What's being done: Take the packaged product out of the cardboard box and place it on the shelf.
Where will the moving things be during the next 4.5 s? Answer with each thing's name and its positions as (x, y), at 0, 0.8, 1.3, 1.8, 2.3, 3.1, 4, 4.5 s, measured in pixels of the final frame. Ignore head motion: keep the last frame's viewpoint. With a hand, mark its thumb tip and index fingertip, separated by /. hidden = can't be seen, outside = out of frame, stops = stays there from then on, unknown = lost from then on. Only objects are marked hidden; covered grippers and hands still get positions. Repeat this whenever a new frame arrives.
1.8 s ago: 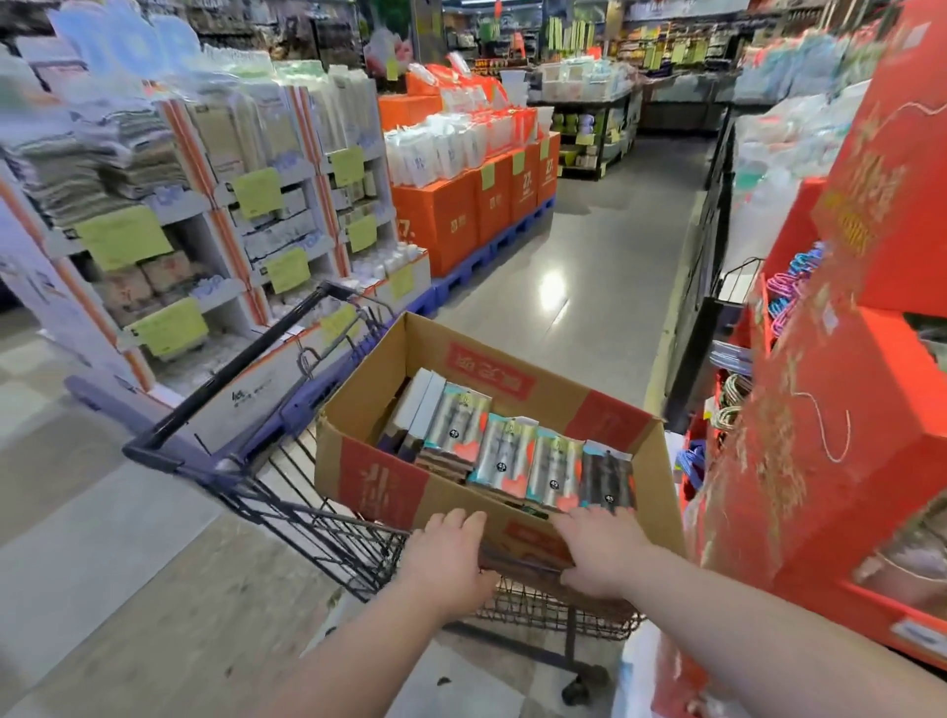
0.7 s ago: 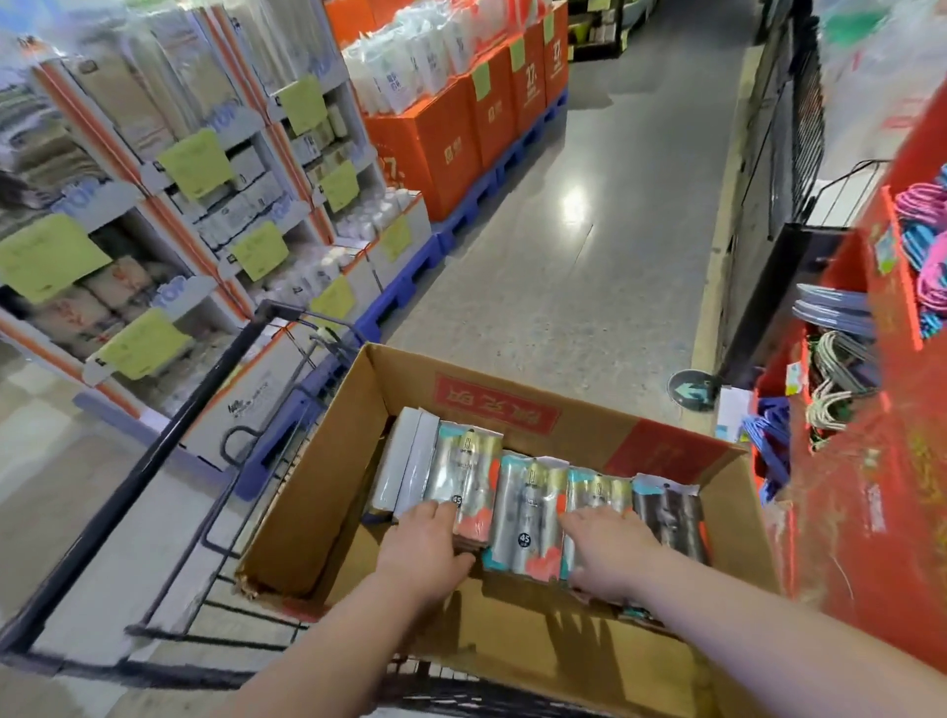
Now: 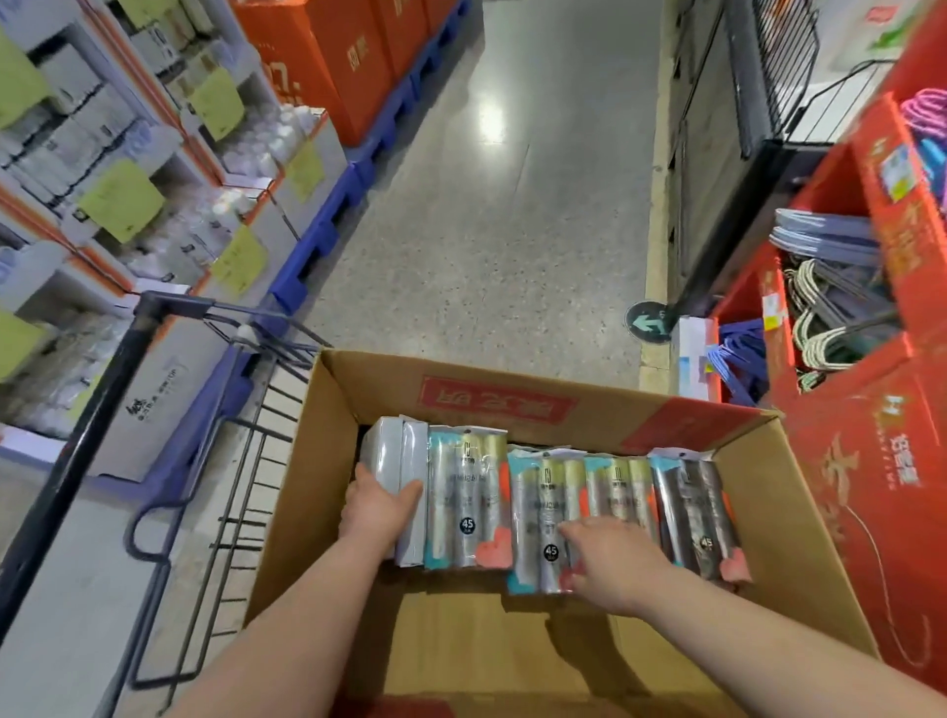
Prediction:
green and blue snowman pack of trash bags: (382, 466) (387, 470) (526, 507) (588, 517) (594, 543) (667, 615) outside hidden
green and blue snowman pack of trash bags: (413, 489) (413, 489) (413, 489) (412, 468) (412, 475) (447, 500) outside hidden
left hand: (420, 480)/(376, 468) (387, 484)/(376, 463) (488, 492)/(522, 502) (438, 488)/(402, 469) (447, 485)/(405, 482) (462, 509)/(440, 499) outside unknown
right hand: (565, 571)/(557, 529) (529, 542)/(523, 492) (538, 513)/(542, 488) (591, 522)/(603, 504) (602, 547)/(620, 529) (671, 620)/(693, 602) outside unknown

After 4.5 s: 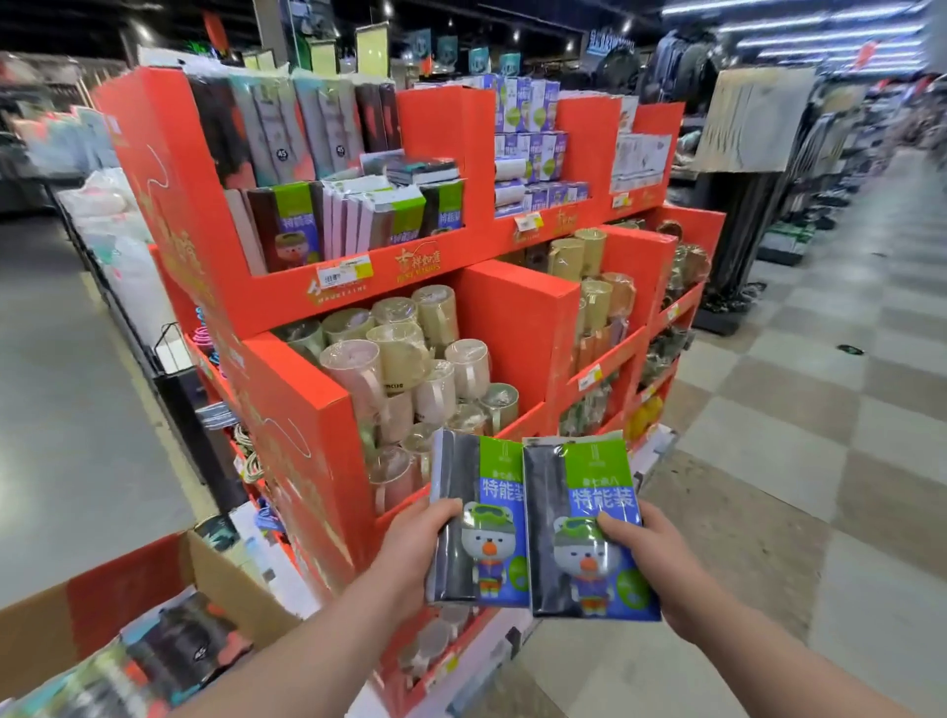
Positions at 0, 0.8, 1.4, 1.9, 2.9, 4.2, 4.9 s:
green and blue snowman pack of trash bags: (587, 527) (519, 310) (416, 231) (381, 201) (373, 218) (381, 233) (381, 233)
green and blue snowman pack of trash bags: (481, 518) (434, 285) (355, 241) (346, 237) (328, 236) (333, 245) (303, 210)
left hand: (461, 506)/(472, 509) (425, 287)/(428, 291) (329, 246)/(340, 247) (318, 242)/(327, 244) (310, 234)/(315, 240) (317, 241)/(320, 249) (295, 219)/(299, 207)
right hand: (592, 519)/(589, 508) (523, 290)/(515, 293) (429, 212)/(425, 211) (399, 194)/(401, 174) (377, 192)/(362, 157) (389, 227)/(367, 196) (383, 219)/(365, 194)

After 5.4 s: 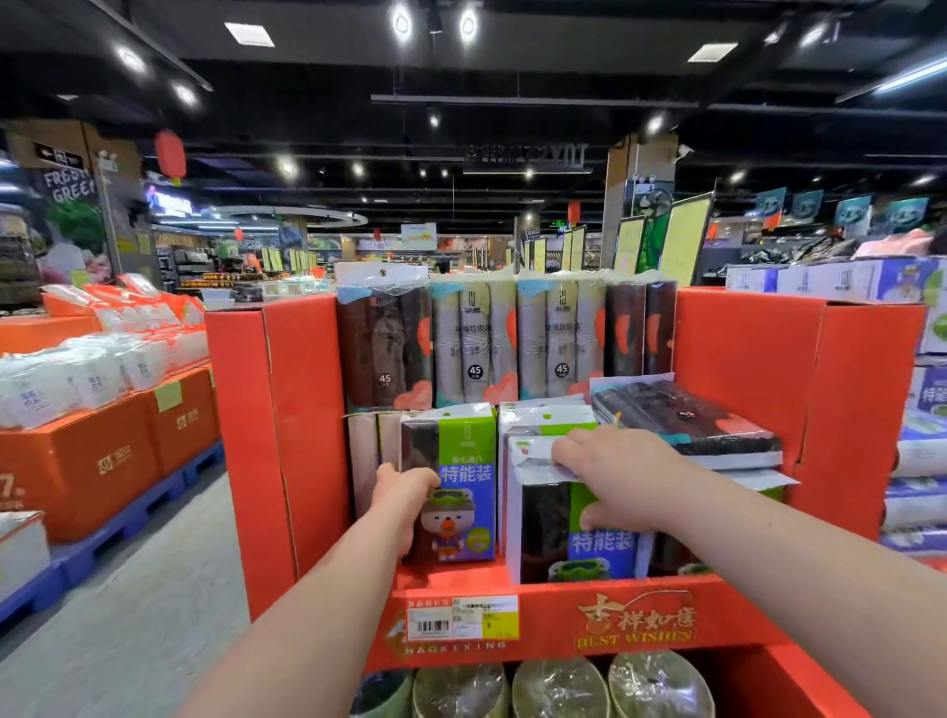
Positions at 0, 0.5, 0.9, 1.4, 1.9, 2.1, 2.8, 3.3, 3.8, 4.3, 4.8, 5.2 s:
green and blue snowman pack of trash bags: (574, 526) (572, 522) (554, 508) stops
left hand: (441, 481)/(421, 473) (439, 478)/(402, 470) (455, 519)/(416, 481) (480, 616)/(455, 536) outside outside unknown
right hand: (571, 513)/(556, 458) (573, 509)/(557, 459) (581, 512)/(564, 466) (575, 540)/(536, 455) outside outside unknown

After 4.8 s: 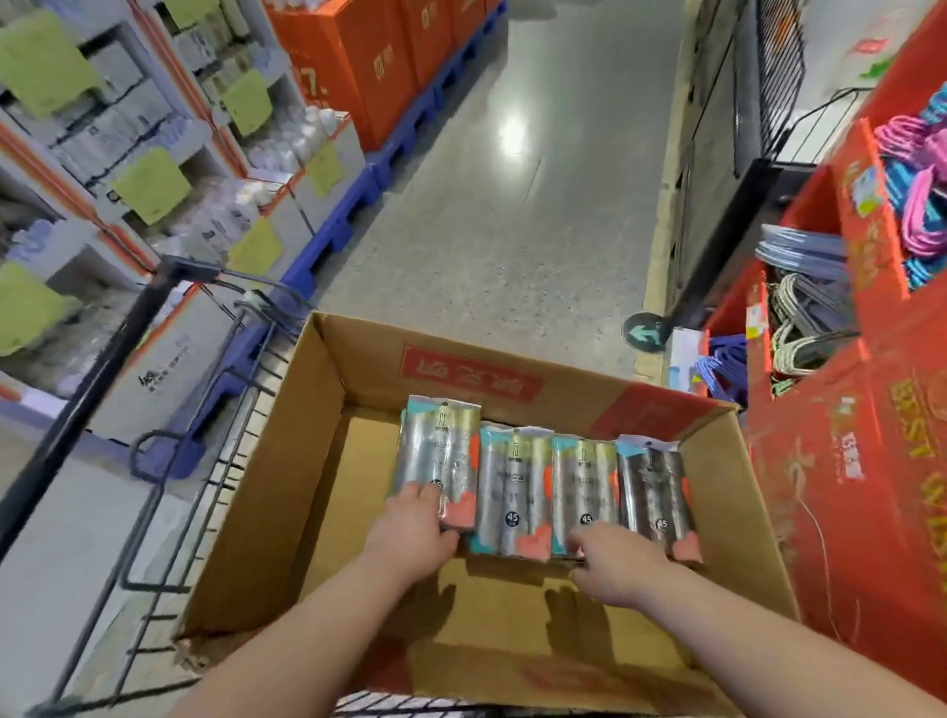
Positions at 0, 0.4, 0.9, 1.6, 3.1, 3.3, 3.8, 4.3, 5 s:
gray three-roll pack of trash bags: (438, 460) (440, 460) (420, 478) (422, 494) (739, 695) outside outside hidden hidden
gray three-roll pack of trash bags: (513, 490) (513, 490) (513, 490) (504, 493) outside outside hidden hidden hidden
left hand: (460, 525)/(442, 489) (439, 461)/(412, 454) (415, 473)/(396, 466) (414, 477)/(400, 475) (730, 655)/(722, 640) outside outside unknown
right hand: (575, 566)/(567, 547) (562, 562)/(563, 540) (536, 530)/(542, 511) (511, 496)/(539, 489) outside outside unknown

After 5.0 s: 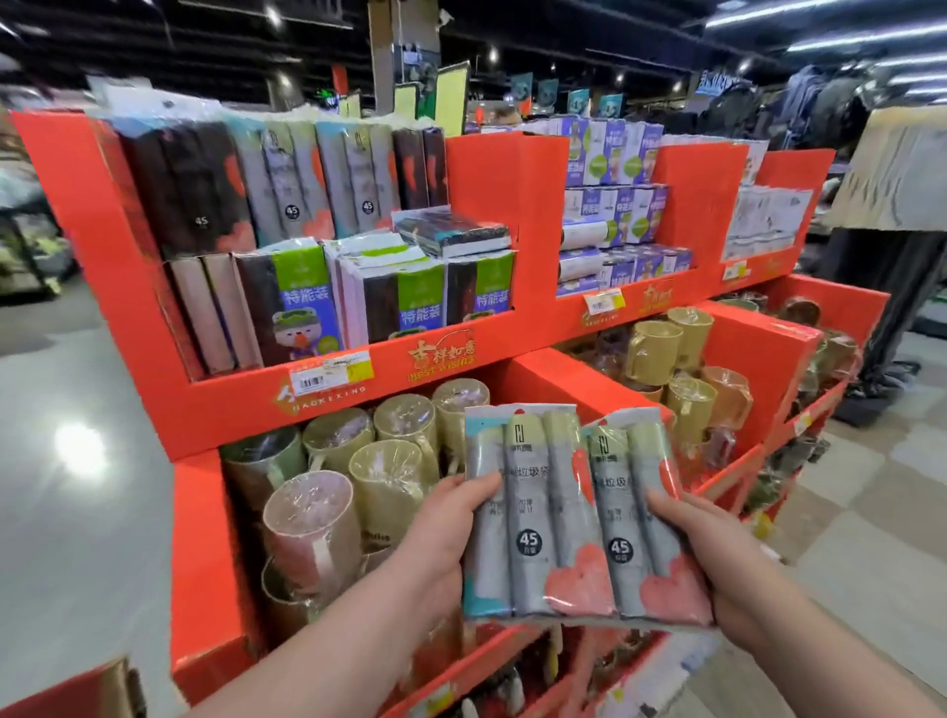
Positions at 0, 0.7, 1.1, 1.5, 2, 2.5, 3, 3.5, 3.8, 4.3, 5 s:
gray three-roll pack of trash bags: (536, 512) (442, 394) (360, 340) (289, 299) (296, 292) (300, 320) (299, 317) hidden hidden hidden (296, 260)
gray three-roll pack of trash bags: (645, 518) (507, 367) (475, 326) (459, 280) (455, 287) (445, 294) (411, 293) (342, 313) (295, 290) (301, 301) (303, 319)
left hand: (506, 479)/(507, 482) (420, 368)/(418, 376) (328, 324)/(335, 326) (256, 276)/(248, 279) (279, 272)/(271, 263) (284, 312)/(247, 305) (271, 295)/(238, 289) (314, 302)/(283, 279) (264, 280)/(226, 244) (290, 300)/(238, 257) (294, 322)/(238, 291)
right hand: (637, 494)/(623, 495) (501, 349)/(494, 355) (479, 301)/(474, 305) (465, 258)/(465, 259) (460, 265)/(455, 270) (451, 270)/(449, 273) (417, 270)/(407, 275) (351, 286)/(345, 287) (354, 269)/(348, 263) (398, 296)/(390, 287) (396, 322)/(392, 313)

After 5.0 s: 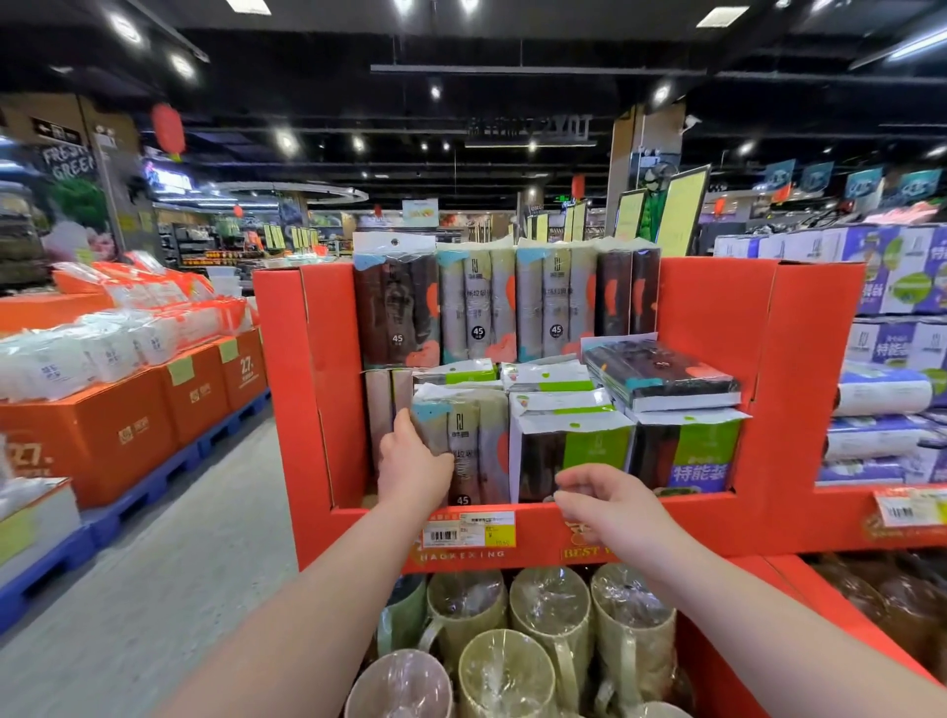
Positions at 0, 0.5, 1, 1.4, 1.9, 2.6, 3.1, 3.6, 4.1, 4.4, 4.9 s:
left hand: (449, 453)/(408, 410) (519, 576)/(504, 547) (562, 710)/(529, 652) outside outside unknown
right hand: (552, 492)/(549, 479) (561, 583)/(547, 543) (564, 699)/(535, 640) outside outside unknown

